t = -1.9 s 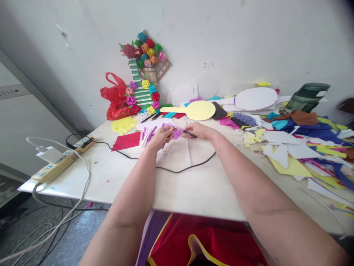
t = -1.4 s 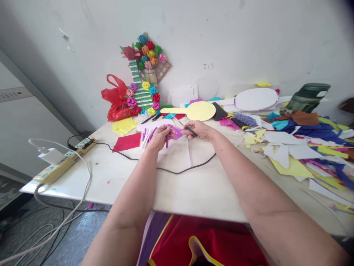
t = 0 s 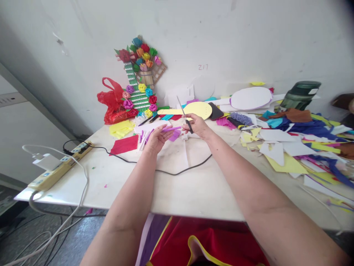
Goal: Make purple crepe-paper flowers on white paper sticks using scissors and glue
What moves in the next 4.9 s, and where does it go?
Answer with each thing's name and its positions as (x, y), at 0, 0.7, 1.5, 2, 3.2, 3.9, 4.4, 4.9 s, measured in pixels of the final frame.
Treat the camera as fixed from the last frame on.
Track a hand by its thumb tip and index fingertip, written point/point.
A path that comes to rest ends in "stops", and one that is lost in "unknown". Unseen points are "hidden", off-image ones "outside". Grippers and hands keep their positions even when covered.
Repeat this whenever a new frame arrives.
black-handled scissors: (187, 120) (182, 127) (180, 132) (179, 132) (179, 136) (179, 136) (179, 135) (181, 129)
purple-wrapped paper stick: (171, 129) (170, 147) (166, 143) stops
left hand: (162, 126)/(166, 125) (176, 141)/(178, 143) (171, 133)/(170, 133) (170, 133)/(171, 133) (171, 134)/(172, 132) (171, 134)/(172, 133) (171, 134)/(172, 133) (169, 133)/(169, 131)
right hand: (182, 127)/(183, 118) (180, 134)/(177, 126) (178, 134)/(182, 136) (178, 135)/(181, 137) (177, 139)/(181, 139) (177, 140)/(183, 140) (179, 139)/(184, 140) (180, 132)/(181, 133)

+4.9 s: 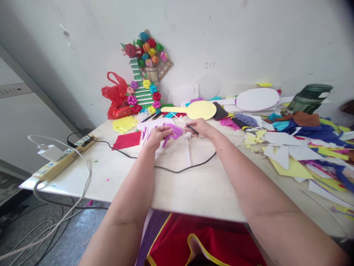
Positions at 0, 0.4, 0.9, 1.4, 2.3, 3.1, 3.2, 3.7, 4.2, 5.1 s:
black-handled scissors: (188, 126) (202, 122) (211, 127) (213, 130) stops
purple-wrapped paper stick: (166, 139) (158, 133) (160, 131) (170, 135) (179, 127) hidden hidden hidden hidden (151, 141)
left hand: (172, 130)/(173, 129) (160, 122)/(159, 121) (163, 126)/(161, 122) (174, 130)/(172, 124) (177, 130)/(175, 131) (154, 130)/(152, 130) (153, 129)/(152, 130) (165, 134)/(163, 135) (162, 130)/(163, 131) (185, 129)/(186, 130)
right hand: (183, 130)/(184, 131) (197, 127)/(203, 127) (211, 131)/(213, 132) (200, 121)/(204, 125) (189, 122)/(192, 123) (185, 126)/(186, 128) (184, 128)/(186, 130) (182, 133)/(183, 135) (188, 125)/(188, 127) (203, 121)/(202, 122)

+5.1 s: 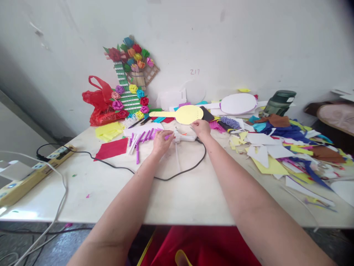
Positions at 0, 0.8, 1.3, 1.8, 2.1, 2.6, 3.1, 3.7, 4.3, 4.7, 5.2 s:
white paper stick: hidden hidden hidden hidden hidden hidden hidden (164, 138) (172, 129) (170, 124) (174, 126)
left hand: (174, 135)/(175, 135) (176, 141)/(177, 138) (175, 139)/(175, 141) (170, 136)/(167, 143) (157, 135)/(156, 139) (133, 143)/(130, 144) (130, 141)/(130, 143) (162, 139)/(161, 140) (156, 135)/(156, 135) (158, 145)/(163, 142) (163, 140)/(165, 138)
right hand: (191, 125)/(191, 127) (202, 127)/(199, 126) (222, 127)/(222, 125) (201, 124)/(198, 122) (185, 130)/(182, 129) (180, 135)/(178, 135) (180, 135)/(178, 135) (177, 135)/(172, 126) (179, 132)/(180, 134) (179, 131)/(180, 134) (176, 129)/(178, 131)

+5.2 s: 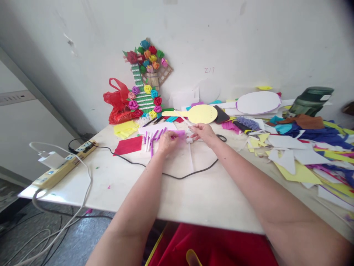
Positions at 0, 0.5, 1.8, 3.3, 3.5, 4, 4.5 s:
white paper stick: (188, 125) (188, 126) (196, 96) (187, 119) (183, 127) (178, 133) (178, 133)
purple crepe paper sheet: (177, 134) (184, 138) (191, 132) (186, 136) (187, 137) (189, 140) (189, 141)
left hand: (176, 138)/(178, 137) (184, 136)/(184, 136) (176, 129)/(187, 138) (177, 132)/(175, 124) (179, 133)/(180, 130) (181, 135)/(181, 132) (180, 131)/(179, 131)
right hand: (189, 128)/(191, 130) (189, 129)/(190, 131) (200, 112)/(199, 115) (195, 126)/(194, 126) (191, 130)/(191, 131) (192, 133)/(191, 133) (189, 128)/(190, 132)

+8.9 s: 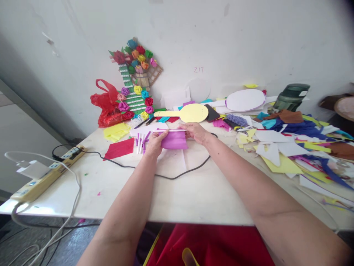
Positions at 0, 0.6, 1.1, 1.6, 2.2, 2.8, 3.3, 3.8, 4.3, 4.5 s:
right hand: (179, 125)/(179, 130) (177, 130)/(180, 133) (178, 130)/(180, 133) (178, 131)/(179, 131) (178, 133)/(178, 131) (179, 131)/(179, 130) stops

